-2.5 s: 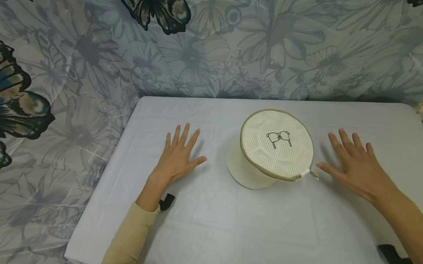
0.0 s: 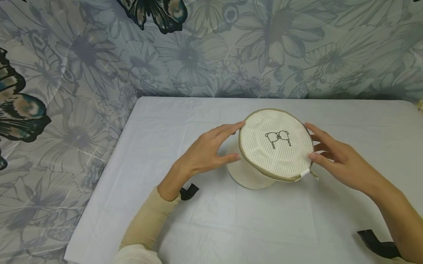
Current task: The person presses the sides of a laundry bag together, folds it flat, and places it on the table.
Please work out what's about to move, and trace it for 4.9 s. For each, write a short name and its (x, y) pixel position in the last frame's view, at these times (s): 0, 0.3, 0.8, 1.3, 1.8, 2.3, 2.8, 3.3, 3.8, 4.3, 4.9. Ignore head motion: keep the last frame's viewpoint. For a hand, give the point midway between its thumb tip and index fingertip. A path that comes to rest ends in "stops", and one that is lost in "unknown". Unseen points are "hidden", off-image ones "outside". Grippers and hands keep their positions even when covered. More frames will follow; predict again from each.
round cream mesh laundry bag: (272, 147) (272, 147) (270, 148) (268, 148) (263, 147) (259, 148) (258, 150) (257, 152) (256, 153) (255, 154) (254, 156)
left hand: (249, 140) (252, 141) (253, 141) (250, 139) (245, 138) (241, 139) (241, 143) (241, 147) (241, 149) stops
right hand: (313, 142) (309, 144) (306, 145) (302, 144) (296, 144) (290, 145) (288, 146) (286, 149) (285, 151) (283, 153) (282, 155)

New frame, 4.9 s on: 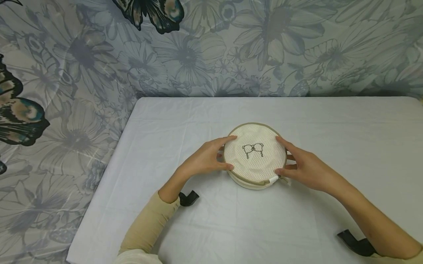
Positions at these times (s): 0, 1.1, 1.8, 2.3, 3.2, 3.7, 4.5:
left hand: (241, 152) (249, 156) (254, 162) stops
right hand: (282, 155) (272, 160) (266, 164) (264, 165) stops

